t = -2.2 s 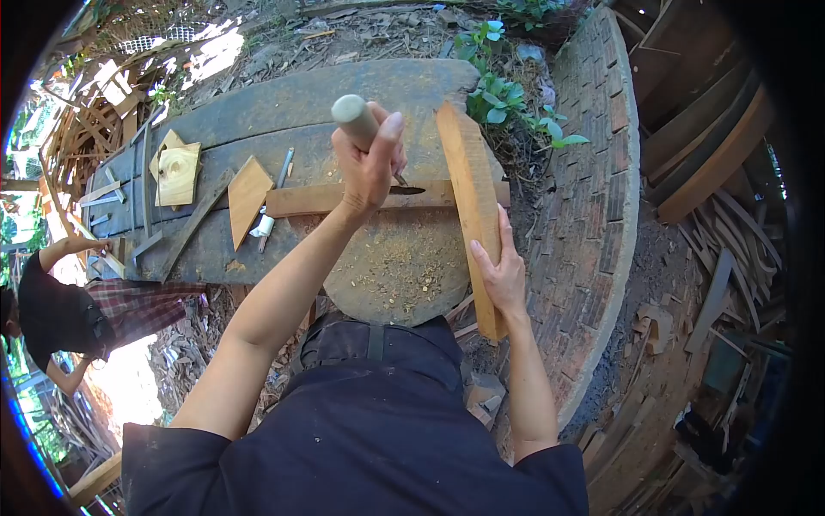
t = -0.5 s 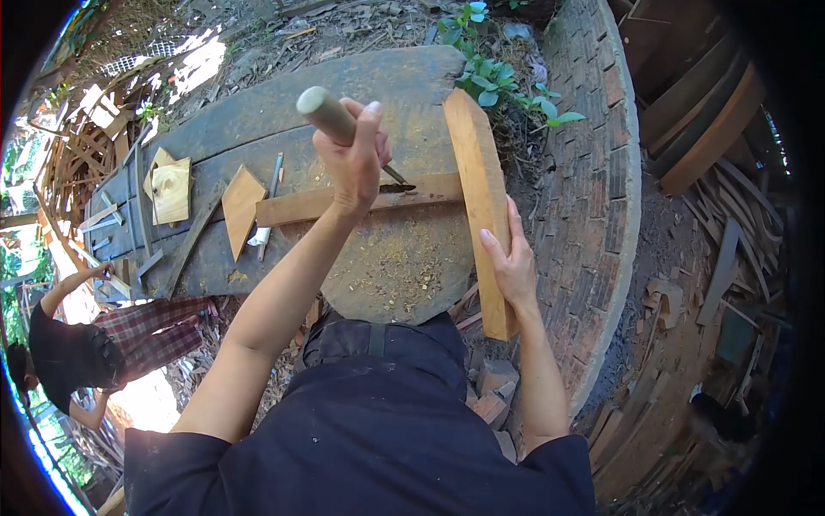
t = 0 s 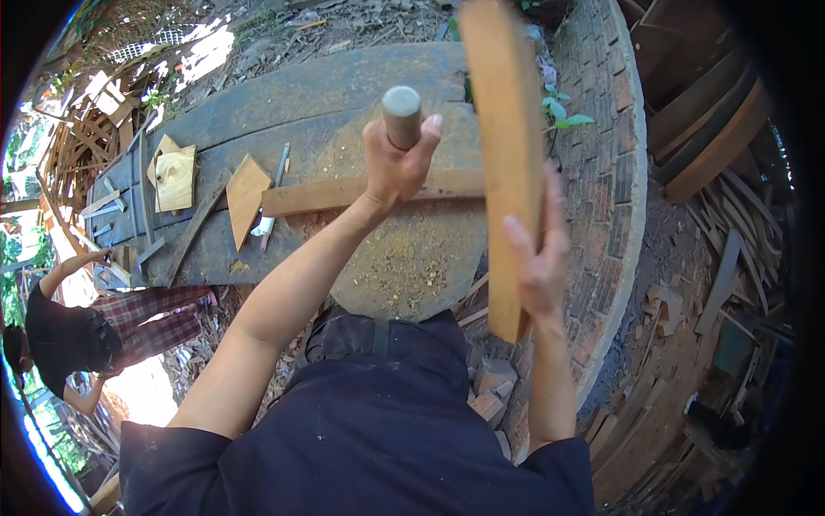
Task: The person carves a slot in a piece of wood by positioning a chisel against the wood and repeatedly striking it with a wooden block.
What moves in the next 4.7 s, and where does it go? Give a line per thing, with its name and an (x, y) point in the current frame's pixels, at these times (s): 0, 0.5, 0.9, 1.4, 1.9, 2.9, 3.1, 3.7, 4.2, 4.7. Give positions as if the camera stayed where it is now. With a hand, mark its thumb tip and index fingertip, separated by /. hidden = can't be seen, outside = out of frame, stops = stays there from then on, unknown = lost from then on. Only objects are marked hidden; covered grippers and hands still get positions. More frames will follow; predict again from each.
wood-handled chisel: (402, 129) (375, 132) (381, 121) (415, 128) (431, 120) (365, 131) (364, 129) (353, 133) (375, 140) (375, 161)
long curved wooden striking block: (511, 161) (504, 175) (500, 205) (582, 155) (558, 143) (485, 201) (487, 200) (483, 203) (483, 200) (436, 123)
left hand: (436, 118)/(426, 136) (406, 113)/(394, 131) (417, 100)/(404, 120) (452, 123)/(439, 144) (451, 116)/(447, 126) (397, 106)/(383, 125) (392, 107)/(385, 118) (379, 115)/(375, 124) (403, 131)/(399, 142) (418, 155)/(415, 145)
right hand: (511, 219)/(552, 162) (507, 219)/(538, 160) (501, 229)/(527, 194) (561, 199)/(607, 130) (556, 228)/(640, 86) (484, 228)/(514, 187) (484, 227)/(515, 186) (482, 229)/(514, 188) (483, 228)/(514, 189) (498, 229)/(537, 88)

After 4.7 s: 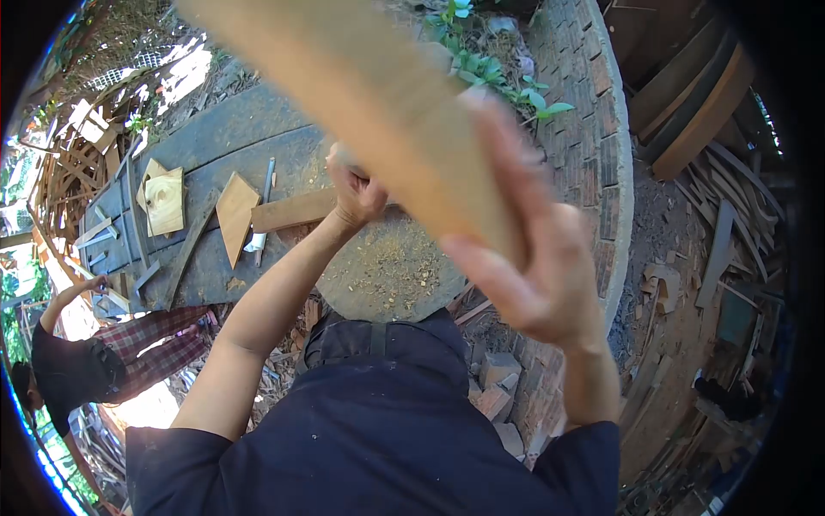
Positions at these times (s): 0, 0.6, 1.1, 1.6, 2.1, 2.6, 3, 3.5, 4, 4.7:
wood-handled chisel: (357, 169) (339, 140) (374, 130) (377, 140) (297, 184) (306, 167) (291, 171) (377, 205) (343, 238) (339, 259)
long curved wooden striking block: (406, 129) (447, 147) (508, 125) (411, 127) (466, 184) (472, 196) (472, 197) (483, 201) (500, 221) (494, 228)
wooden bar with a carved slot: (374, 199) (374, 199) (374, 199) (374, 199) (374, 199) (374, 199) (374, 199) (373, 213) (383, 203) (398, 171)
left hand: (398, 159)/(394, 149) (371, 128)/(367, 141) (401, 126)/(399, 124) (408, 129)/(405, 123) (273, 155)/(292, 176) (313, 127)/(325, 160) (279, 139)/(297, 169) (396, 225)/(397, 193) (360, 242)/(357, 197) (344, 253)/(357, 237)
right hand: (475, 225)/(501, 83) (480, 224)/(497, 134) (516, 202)/(604, 31) (463, 198)/(461, 93) (469, 208)/(491, 158) (477, 220)/(495, 178) (477, 223)/(496, 181) (491, 223)/(500, 186) (509, 254)/(520, 211) (499, 258)/(516, 220)

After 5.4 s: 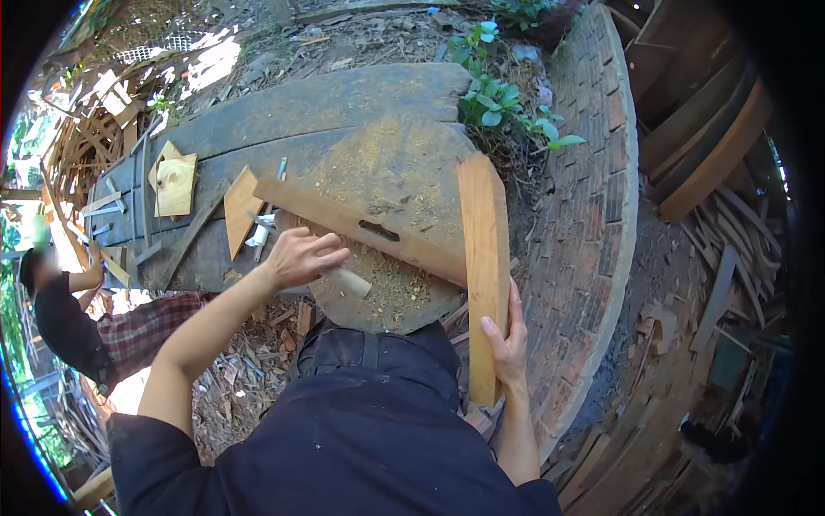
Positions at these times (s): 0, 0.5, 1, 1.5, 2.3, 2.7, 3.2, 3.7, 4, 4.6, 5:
wood-handled chisel: (331, 270) (365, 198) (393, 191) (318, 109) (394, 188) (410, 197) (381, 158) (384, 163) (334, 138) (347, 145) (335, 154)
long curved wooden striking block: (486, 271) (481, 267) (486, 268) (492, 268) (488, 236) (471, 187) (495, 153) (434, 165) (459, 187) (451, 208) (448, 207)
wooden bar with a carved slot: (371, 233) (387, 214) (393, 197) (394, 205) stops
left hand: (336, 266)/(342, 254) (362, 191)/(383, 187) (381, 169)/(417, 179) (347, 78)/(346, 108) (422, 159)/(410, 173) (448, 178)/(430, 189) (409, 153)/(401, 161) (422, 153)/(417, 152) (361, 111)/(353, 132) (379, 116)/(370, 148) (361, 122)/(352, 156)

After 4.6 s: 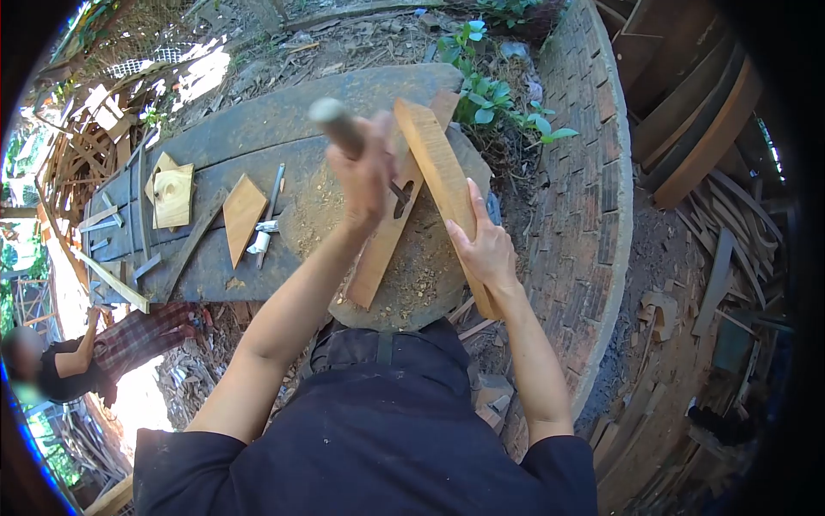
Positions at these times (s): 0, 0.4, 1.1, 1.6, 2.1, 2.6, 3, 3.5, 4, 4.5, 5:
wood-handled chisel: (353, 144) (342, 153) (341, 164) (339, 170) (349, 172) (348, 174) (342, 183) (335, 156) (352, 166) (367, 180) (370, 204)
long curved wooden striking block: (454, 204) (450, 203) (450, 203) (449, 204) (449, 204) (465, 131) (455, 120) (461, 214) (462, 218) (442, 178) (456, 215)
left hand: (384, 115)/(376, 146) (367, 121)/(358, 156) (362, 132)/(362, 158) (365, 137)/(361, 163) (378, 142)/(371, 167) (377, 150)/(374, 166) (369, 145)/(365, 171) (352, 121)/(349, 157) (377, 131)/(372, 161) (395, 151)/(389, 161) (409, 214)/(387, 184)
right hand: (453, 225)/(477, 178) (448, 227)/(473, 181) (448, 227)/(474, 181) (447, 227)/(473, 181) (446, 227)/(473, 181) (495, 204)/(534, 54) (488, 206)/(496, 38) (465, 240)/(486, 192) (468, 242)/(492, 196) (474, 243)/(486, 153) (454, 230)/(476, 189)

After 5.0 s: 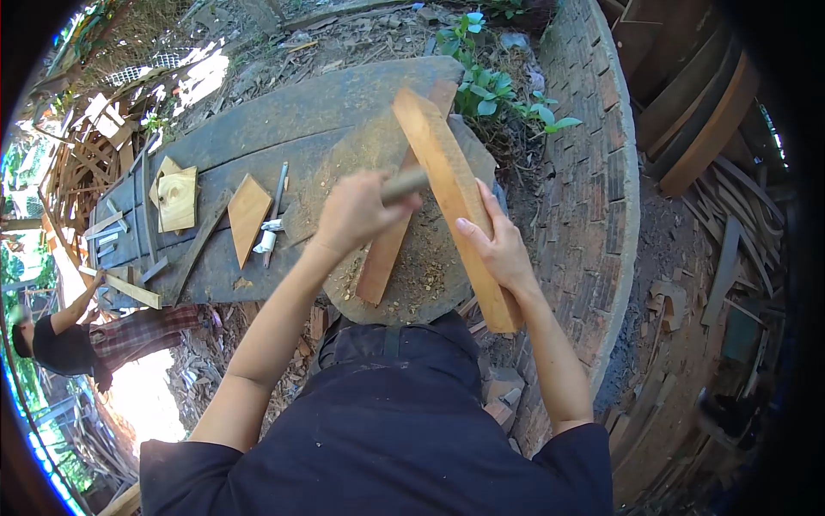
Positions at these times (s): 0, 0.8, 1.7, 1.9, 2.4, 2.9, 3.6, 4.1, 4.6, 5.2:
wood-handled chisel: (374, 199) (282, 138) (276, 154) (271, 155) (288, 147) (303, 158) (266, 156) (270, 165) (273, 170) (270, 163)
long curved wooden striking block: (462, 206) (451, 208) (451, 207) (450, 207) (444, 200) (337, 118) (441, 182) (439, 180) (436, 177) (444, 186)
wooden bar with a carved slot: (402, 200) (375, 181) stops
left hand: (414, 207)/(390, 178) (329, 145)/(328, 134) (276, 113)/(284, 141) (268, 116)/(278, 140) (297, 115)/(299, 139) (321, 131)/(304, 137) (258, 121)/(270, 143) (268, 133)/(271, 153) (277, 142)/(253, 150) (272, 134)/(263, 144)
right hand: (460, 222)/(481, 179) (456, 228)/(477, 182) (454, 227)/(475, 183) (454, 227)/(474, 183) (447, 217)/(468, 168) (360, 156)/(348, 82) (444, 197)/(463, 153) unknown

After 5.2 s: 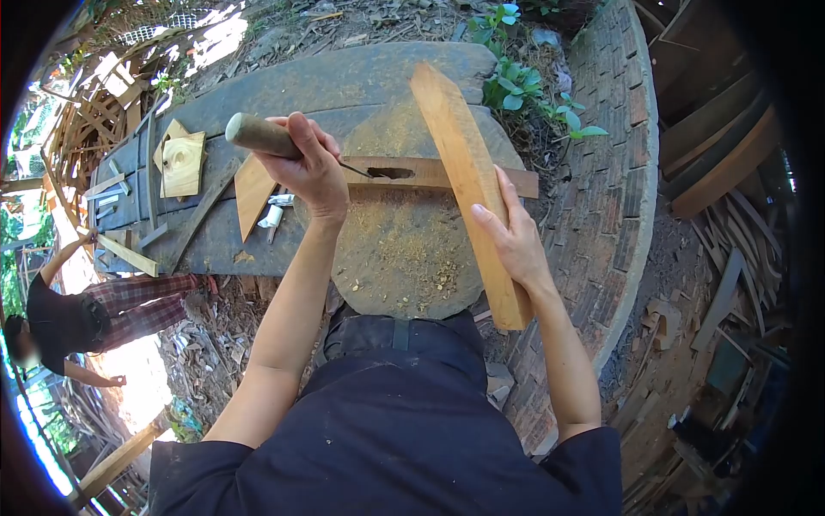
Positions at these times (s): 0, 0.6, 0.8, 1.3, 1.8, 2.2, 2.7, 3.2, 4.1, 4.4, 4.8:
wood-handled chisel: (291, 146) (316, 150) (324, 151) (335, 151) (330, 147) (369, 182) (367, 204) (352, 170) (319, 123) (315, 124) (327, 123)
long curved wooden striking block: (474, 190) (391, 140) (414, 117) (435, 87) (478, 169) (489, 177) (489, 182) (488, 225) stops
wooden bar with a carved slot: (401, 173) (401, 173) (401, 173) (401, 173) (401, 173) (409, 173) (411, 173) (411, 187) stops
left hand: (297, 114)/(284, 123) (361, 142)/(287, 130) (346, 132)/(275, 122) (345, 123)/(309, 124) (356, 150)/(344, 157) (393, 179)/(389, 168) (391, 201)/(401, 177) (369, 181)/(386, 153) (326, 73)/(323, 105) (327, 77)/(322, 111) (347, 85)/(339, 115)
right hand: (477, 206)/(502, 165) (430, 215)/(399, 75) (434, 192)/(423, 87) (439, 147)/(443, 13) (486, 194)/(507, 140) (492, 191)/(515, 147) (492, 197)/(514, 159) (493, 252)/(511, 205) stops

